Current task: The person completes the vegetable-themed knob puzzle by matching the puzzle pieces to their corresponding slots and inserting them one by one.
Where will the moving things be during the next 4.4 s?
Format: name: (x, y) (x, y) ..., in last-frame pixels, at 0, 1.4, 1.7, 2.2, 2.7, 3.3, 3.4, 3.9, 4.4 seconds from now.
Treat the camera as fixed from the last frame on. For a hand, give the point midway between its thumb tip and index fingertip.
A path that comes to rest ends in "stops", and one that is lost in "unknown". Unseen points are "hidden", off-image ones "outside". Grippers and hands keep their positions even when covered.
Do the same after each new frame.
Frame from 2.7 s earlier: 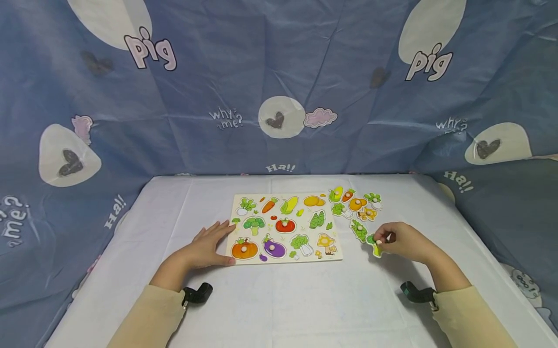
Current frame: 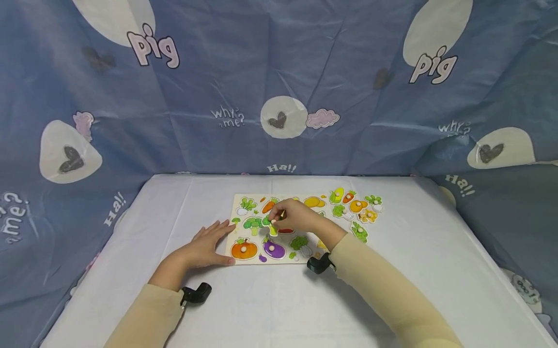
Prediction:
green broccoli puzzle piece: (272, 225) (252, 226) stops
right hand: (266, 224) (246, 225) (246, 225) (247, 225) (247, 225) (257, 221) (261, 219) (284, 211) (310, 209)

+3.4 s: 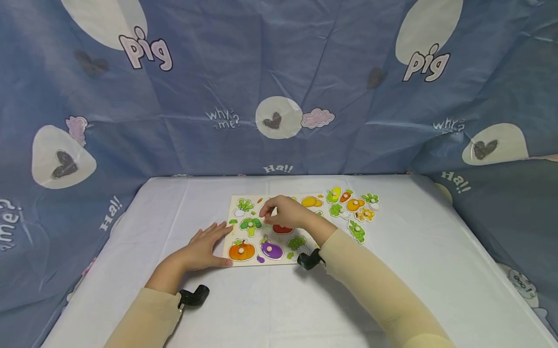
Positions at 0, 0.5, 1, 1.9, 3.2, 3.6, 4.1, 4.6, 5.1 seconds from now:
green and white cabbage puzzle piece: (339, 213) (339, 213) (339, 213) (339, 213) (338, 210) (338, 210) (338, 209) (326, 219) (314, 230)
right hand: (257, 220) (280, 212) (307, 208) (333, 209) (333, 212) (334, 210) (333, 210) (321, 219) (310, 231)

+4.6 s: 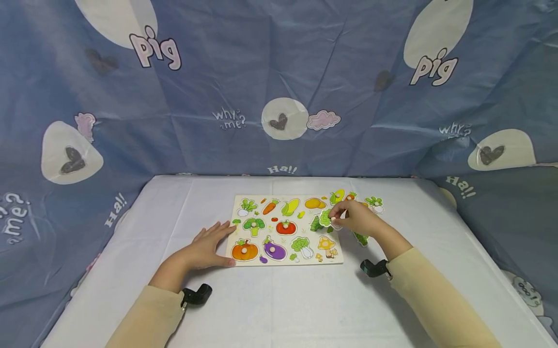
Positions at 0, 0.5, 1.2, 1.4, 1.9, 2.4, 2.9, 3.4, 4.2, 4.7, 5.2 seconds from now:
green and white cabbage puzzle piece: (330, 220) (318, 231) (306, 241) (303, 244) stops
right hand: (325, 221) (313, 233) (302, 242) (300, 244) (298, 247) (297, 247) (297, 249) (297, 248) (316, 233) (335, 231) (347, 231)

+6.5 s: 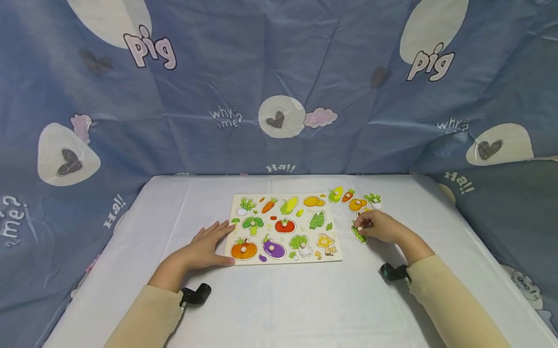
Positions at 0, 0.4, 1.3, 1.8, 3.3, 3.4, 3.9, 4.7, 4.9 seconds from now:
green pea pod puzzle piece: (359, 231) (359, 231) (349, 228) (335, 224) (318, 221) stops
right hand: (351, 231) (351, 230) (342, 227) (330, 223) (311, 219) (311, 219) (311, 220) (314, 216) (318, 214)

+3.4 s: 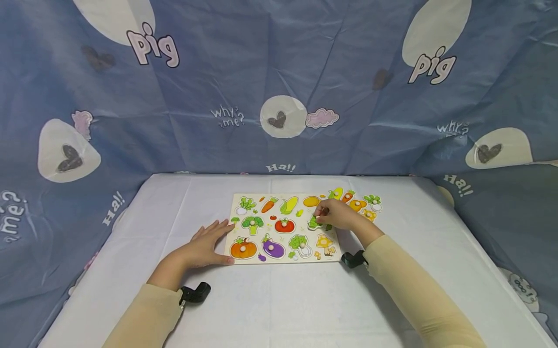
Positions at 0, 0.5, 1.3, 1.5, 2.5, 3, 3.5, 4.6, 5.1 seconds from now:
right hand: (311, 219) (310, 220) (314, 216) (318, 214) (346, 211) (356, 215) stops

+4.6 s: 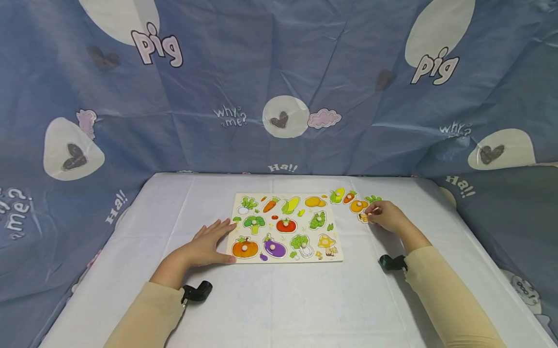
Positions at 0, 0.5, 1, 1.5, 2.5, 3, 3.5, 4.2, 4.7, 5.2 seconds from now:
yellow-orange mushroom puzzle piece: (367, 217) (367, 217) (362, 223) (349, 233) (330, 245) stops
right hand: (361, 216) (361, 216) (355, 220) (343, 231) (325, 242) (321, 244) stops

